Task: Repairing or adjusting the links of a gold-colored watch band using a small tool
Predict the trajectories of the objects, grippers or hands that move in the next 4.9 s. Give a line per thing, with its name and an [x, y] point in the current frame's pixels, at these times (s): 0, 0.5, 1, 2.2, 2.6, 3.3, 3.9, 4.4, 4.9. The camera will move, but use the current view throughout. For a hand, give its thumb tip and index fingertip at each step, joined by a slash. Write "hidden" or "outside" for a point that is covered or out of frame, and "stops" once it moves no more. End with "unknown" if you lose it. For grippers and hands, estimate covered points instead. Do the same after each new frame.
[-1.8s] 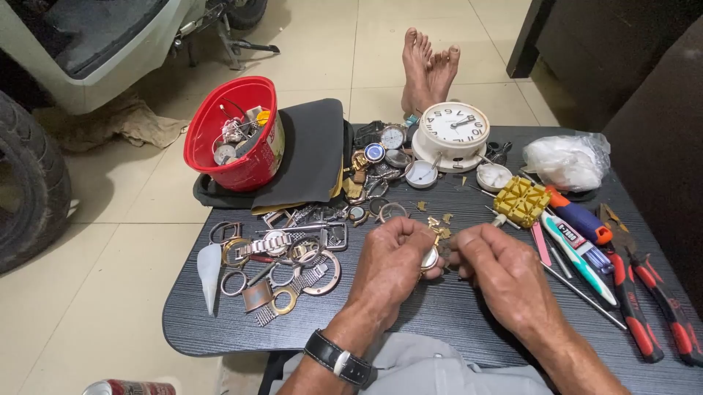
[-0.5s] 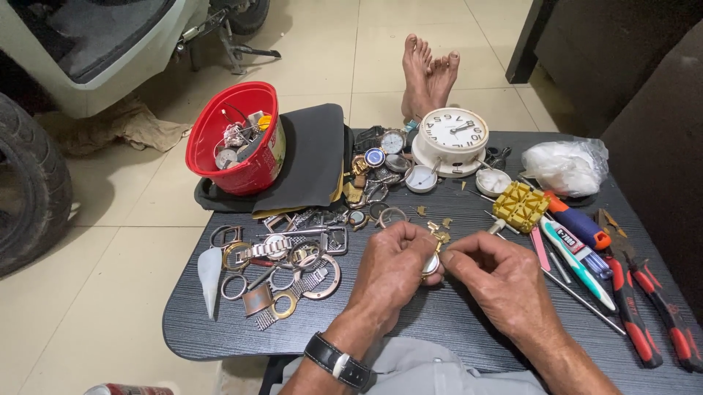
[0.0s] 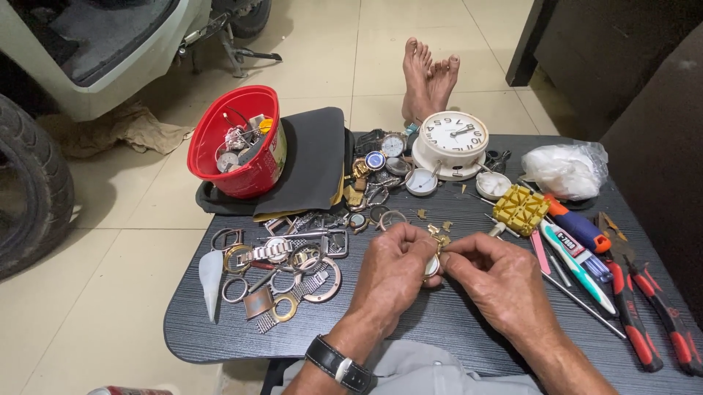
right hand: [448, 265]/[447, 262] [455, 255]/[454, 241] [443, 257]/[446, 246] [448, 257]/[447, 254] [449, 255]/[447, 253] [451, 255]/[449, 253] [449, 255]/[448, 252] [449, 256]/[449, 254] [454, 252]/[448, 247]

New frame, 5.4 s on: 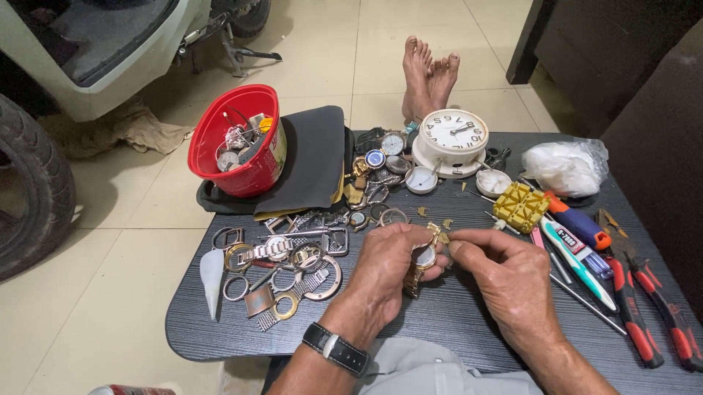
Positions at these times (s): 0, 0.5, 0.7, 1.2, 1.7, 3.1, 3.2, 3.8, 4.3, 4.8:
right hand: [457, 252]/[452, 243] [455, 251]/[472, 232] [453, 252]/[470, 234] [448, 253]/[466, 238] [452, 256]/[466, 240] [459, 254]/[442, 234] [458, 253]/[444, 233] [463, 259]/[444, 239] [468, 253]/[451, 237] [455, 256]/[453, 248]

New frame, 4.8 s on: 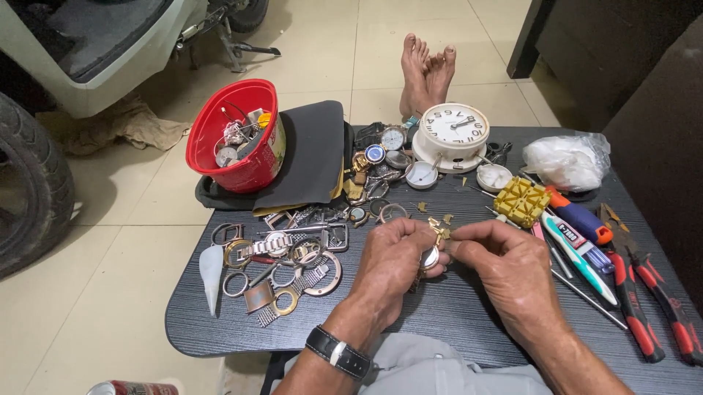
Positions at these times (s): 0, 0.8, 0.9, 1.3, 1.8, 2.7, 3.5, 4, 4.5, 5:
right hand: [455, 250]/[453, 243] [455, 248]/[470, 222] [455, 248]/[469, 222] [453, 246]/[464, 224] [449, 251]/[461, 225] [453, 248]/[464, 227] [453, 250]/[463, 237] [457, 250]/[457, 233] [458, 249]/[468, 231] [458, 243]/[452, 232]

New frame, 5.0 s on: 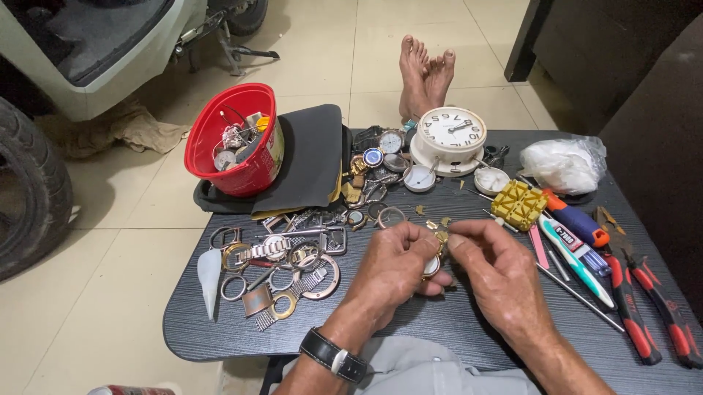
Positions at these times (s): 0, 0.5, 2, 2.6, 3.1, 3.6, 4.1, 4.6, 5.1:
gold wristwatch with white dial: [432, 266] [434, 269] [428, 268] [420, 255] [418, 252] [417, 253] stops
left hand: [439, 240]/[438, 246] [440, 251]/[439, 249] [435, 248]/[435, 250] [424, 232]/[424, 238] [420, 232]/[422, 235] [412, 232]/[417, 232] [409, 229]/[415, 232] [408, 229]/[414, 231] [411, 227]/[415, 226]
right hand: [455, 246]/[449, 235] [454, 250]/[462, 225] [455, 258]/[456, 248] [469, 249]/[468, 250] [473, 247]/[476, 249] [452, 245]/[445, 235] [451, 255]/[456, 237] [468, 242]/[468, 233] [427, 219]/[429, 210]

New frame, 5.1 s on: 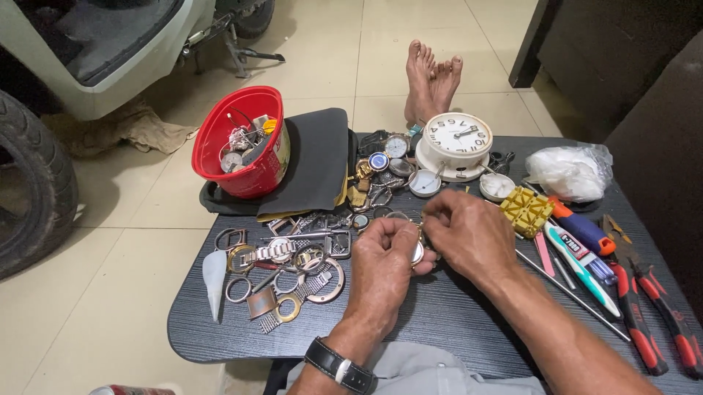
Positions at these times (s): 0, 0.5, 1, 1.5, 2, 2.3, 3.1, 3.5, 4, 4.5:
gold wristwatch with white dial: [417, 252] [416, 253] [417, 253] [416, 253] [418, 254] [419, 254] [423, 257] [423, 258] [429, 263] [428, 262]
left hand: [414, 231]/[418, 231] [415, 231]/[417, 230] [414, 231]/[418, 231] [412, 231]/[416, 232] [412, 232]/[417, 234] [415, 232]/[421, 235] [423, 236]/[429, 243] [426, 235]/[428, 238] [434, 245]/[434, 247] [428, 240]/[436, 247]
right hand: [430, 223]/[432, 214] [431, 211]/[438, 212] [434, 223]/[442, 231] [442, 231]/[437, 233] [448, 228]/[448, 220] [446, 241]/[445, 224] [445, 250]/[454, 221] [445, 245]/[458, 219] [449, 244]/[462, 227] [449, 243]/[464, 232]

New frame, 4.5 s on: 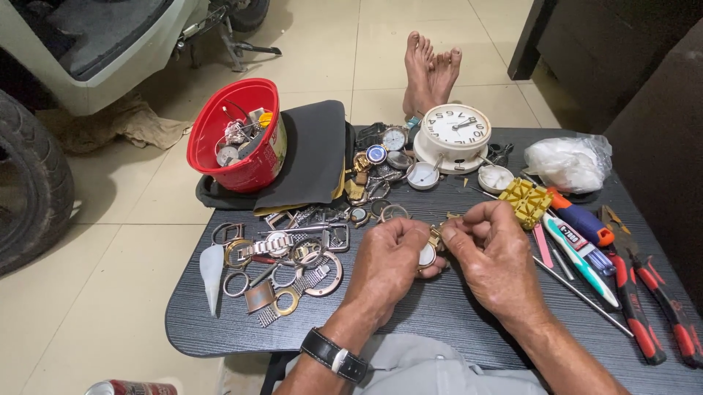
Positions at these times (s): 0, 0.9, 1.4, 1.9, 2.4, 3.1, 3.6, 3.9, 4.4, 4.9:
right hand: [448, 235]/[464, 223] [455, 234]/[465, 213] [454, 239]/[457, 218] [453, 235]/[461, 217] [451, 236]/[458, 218] [447, 245]/[472, 223] stops

